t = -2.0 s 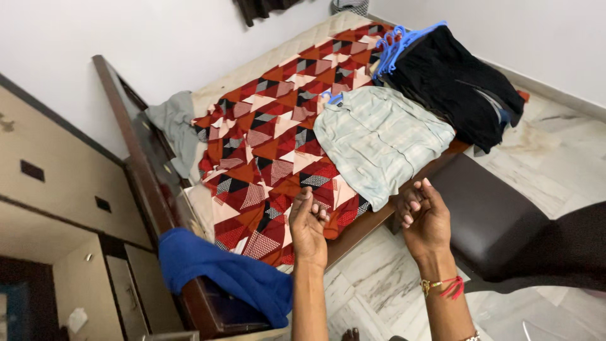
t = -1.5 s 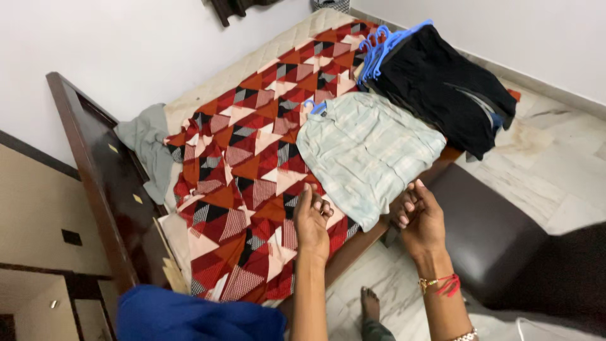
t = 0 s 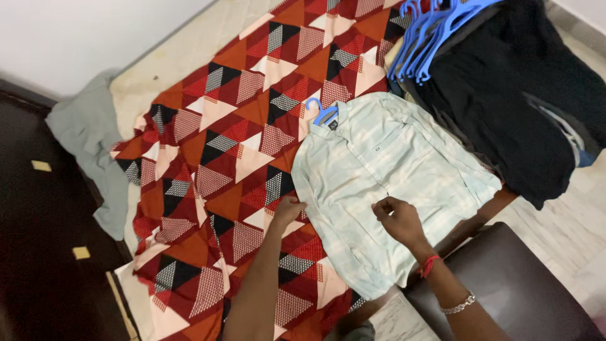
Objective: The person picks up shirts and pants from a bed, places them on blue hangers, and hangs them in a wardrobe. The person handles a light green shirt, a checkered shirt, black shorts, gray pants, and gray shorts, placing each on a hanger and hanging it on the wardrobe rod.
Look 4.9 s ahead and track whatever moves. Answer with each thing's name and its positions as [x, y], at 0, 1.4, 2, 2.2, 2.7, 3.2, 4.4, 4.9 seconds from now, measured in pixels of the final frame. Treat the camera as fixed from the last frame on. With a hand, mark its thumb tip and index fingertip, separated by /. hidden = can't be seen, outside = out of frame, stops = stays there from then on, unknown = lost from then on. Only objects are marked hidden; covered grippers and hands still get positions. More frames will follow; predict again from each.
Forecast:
light green plaid shirt on a blue hanger: [388, 185] [386, 184] [378, 234] [387, 229] [412, 221] [376, 287] [346, 239] [319, 235]
left hand: [307, 204]/[299, 203] [327, 188]/[323, 184] [291, 245]/[289, 241] [282, 278]/[274, 252] [277, 287]/[263, 262] outside [252, 307]/[235, 278] [190, 311]/[177, 305]
right hand: [374, 207]/[379, 210] [384, 173]/[386, 176] [424, 186]/[429, 178] [468, 169]/[469, 160] [561, 108]/[553, 77] outside [420, 167]/[392, 145] [436, 170]/[440, 146]

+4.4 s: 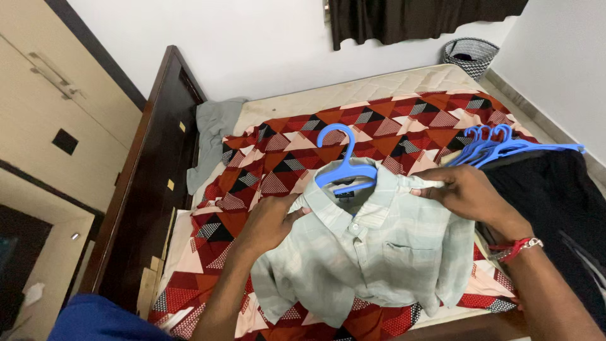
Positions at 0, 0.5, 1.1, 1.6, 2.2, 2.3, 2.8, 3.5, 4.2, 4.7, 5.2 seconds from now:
light green plaid shirt on a blue hanger: [362, 248] [338, 240] [325, 238] [365, 249] [373, 293] [359, 305] outside outside outside hidden hidden
left hand: [310, 209]/[304, 200] [276, 201]/[265, 203] [270, 202]/[270, 193] [284, 233]/[273, 211] [238, 323]/[246, 315] outside outside unknown
right hand: [425, 194]/[414, 178] [437, 213]/[446, 203] [358, 207]/[360, 174] [444, 186]/[448, 183] [464, 208]/[454, 207] [453, 207]/[436, 206] [342, 223]/[333, 227] outside outside unknown

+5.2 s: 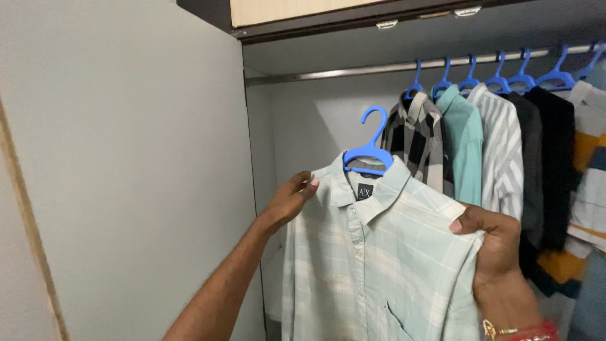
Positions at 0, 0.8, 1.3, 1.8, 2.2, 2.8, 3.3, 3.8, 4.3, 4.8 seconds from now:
light green plaid shirt on a blue hanger: [374, 265] [375, 159] [380, 160] [383, 154] [383, 155] [384, 159] [381, 163] [381, 211] stops
left hand: [317, 181]/[307, 174] [364, 90]/[356, 95] [366, 86]/[357, 84] [376, 82]/[375, 59] [360, 91]/[371, 60] [350, 94]/[361, 57] [357, 117]/[360, 92] [331, 128]/[329, 126] [322, 187]/[325, 188] [333, 238]/[336, 238]
right hand: [464, 222]/[435, 210] [408, 101]/[407, 101] [397, 99]/[397, 106] [383, 92]/[388, 100] [372, 98]/[389, 94] [398, 101]/[400, 100] [380, 104]/[383, 88] [404, 129]/[400, 133] [421, 187]/[416, 195] [418, 239]/[412, 246]

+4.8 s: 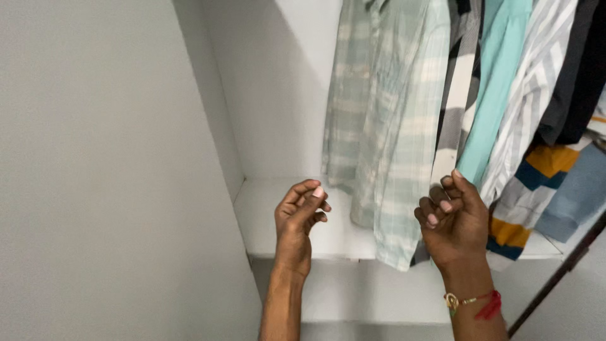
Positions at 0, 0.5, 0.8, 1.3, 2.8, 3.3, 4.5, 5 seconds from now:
left hand: [323, 194]/[325, 190] [311, 260]/[316, 261] [289, 300]/[296, 299] outside unknown
right hand: [457, 173]/[449, 187] [453, 258]/[442, 271] [451, 324]/[440, 338] outside unknown

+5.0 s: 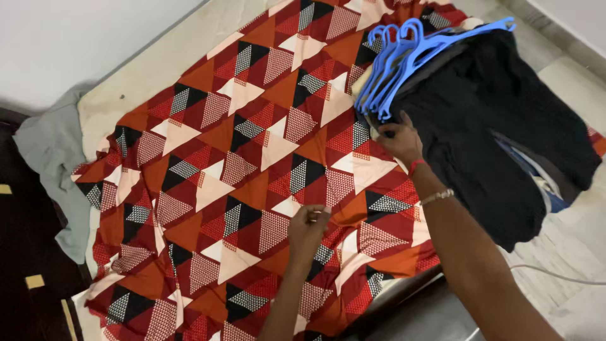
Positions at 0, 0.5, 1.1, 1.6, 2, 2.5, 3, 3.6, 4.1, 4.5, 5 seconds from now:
black pants on a blue hanger: [483, 123] [471, 121] [480, 127] [496, 158] [456, 189] [403, 235] [307, 304] outside outside outside outside
left hand: [328, 211]/[325, 211] [311, 223]/[309, 222] [309, 232]/[305, 234] [341, 241]/[332, 228] [393, 303]/[351, 237] outside/[280, 324] outside outside outside outside unknown
right hand: [377, 139]/[380, 127] [379, 138]/[378, 121] [392, 124]/[396, 115] [425, 174]/[431, 170] [373, 221]/[379, 217] [276, 328]/[297, 319] outside/[338, 318] outside outside outside outside

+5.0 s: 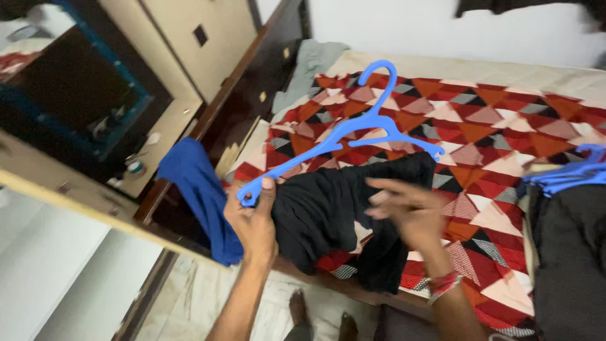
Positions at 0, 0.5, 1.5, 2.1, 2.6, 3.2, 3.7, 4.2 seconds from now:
black pants on a blue hanger: [350, 204] [281, 239] outside outside outside outside hidden hidden
left hand: [268, 178]/[265, 192] [178, 241]/[164, 232] outside outside outside unknown
right hand: [384, 196]/[385, 185] [338, 191]/[348, 170] [62, 279]/[72, 272] outside outside outside unknown

